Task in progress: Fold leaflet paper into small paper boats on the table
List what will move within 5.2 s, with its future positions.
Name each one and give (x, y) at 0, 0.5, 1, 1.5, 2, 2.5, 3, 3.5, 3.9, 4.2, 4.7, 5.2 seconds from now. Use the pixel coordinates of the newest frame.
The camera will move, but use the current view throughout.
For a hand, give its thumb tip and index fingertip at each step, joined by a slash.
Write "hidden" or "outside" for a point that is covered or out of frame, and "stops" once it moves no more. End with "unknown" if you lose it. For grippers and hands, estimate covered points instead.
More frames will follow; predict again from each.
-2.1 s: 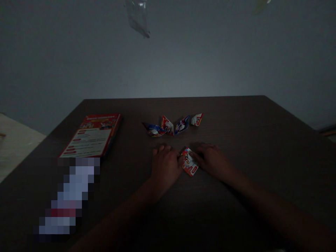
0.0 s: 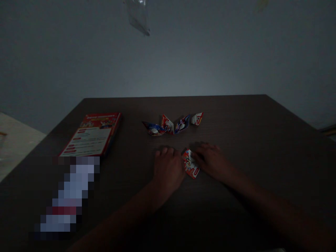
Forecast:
left hand: (184, 158)/(179, 159) (181, 159)/(180, 159) (181, 160)/(180, 159) (184, 159)/(180, 159) (187, 159)/(179, 159) (183, 160)/(177, 162) (178, 162)/(175, 161) (185, 169)/(190, 167) (187, 171)/(190, 166) (187, 172)/(191, 167) (188, 174)/(189, 173) (187, 174)/(188, 171)
right hand: (193, 154)/(195, 158) (194, 154)/(196, 158) (193, 154)/(196, 157) (193, 155)/(197, 157) (192, 154)/(197, 158) (192, 155)/(198, 159) (192, 154)/(198, 159) (192, 155)/(198, 160) (192, 155)/(198, 159) (192, 158)/(199, 160) (192, 159)/(200, 161) (195, 158)/(203, 161)

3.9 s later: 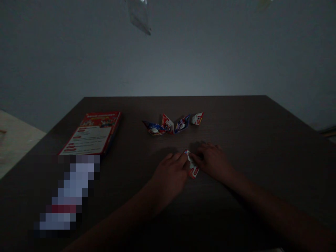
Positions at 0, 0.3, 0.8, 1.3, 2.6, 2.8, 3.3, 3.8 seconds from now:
left hand: (187, 171)/(190, 165) (186, 171)/(190, 167) (188, 174)/(188, 173) (187, 174)/(188, 171) (193, 178)/(190, 168) (197, 181)/(190, 167) (193, 171)/(187, 165) (186, 156)/(189, 155)
right hand: (192, 155)/(198, 159) (191, 158)/(199, 160) (191, 159)/(200, 160) (195, 158)/(203, 160) (205, 160)/(202, 160) (203, 159)/(202, 160) (201, 157)/(200, 159) (198, 156)/(195, 148)

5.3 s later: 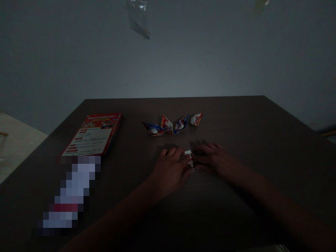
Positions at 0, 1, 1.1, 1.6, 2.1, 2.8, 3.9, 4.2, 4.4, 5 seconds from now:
red and white folded leaflet: (189, 160) (186, 161) (186, 161) (186, 161) (185, 162) (187, 161) (187, 154) stops
left hand: (191, 170)/(192, 160) (194, 192)/(191, 160) (194, 191)/(191, 160) (183, 173)/(185, 160) (184, 176)/(186, 161) (186, 173)/(187, 161) (182, 159)/(179, 160) (182, 158)/(179, 157) stops
right hand: (197, 166)/(192, 160) (180, 174)/(191, 158) (181, 175)/(191, 158) (196, 166)/(190, 161) (195, 170)/(190, 162) (196, 170)/(190, 163) (199, 161)/(193, 161) (197, 159)/(196, 160) (196, 157)/(197, 159) (196, 157)/(199, 159)

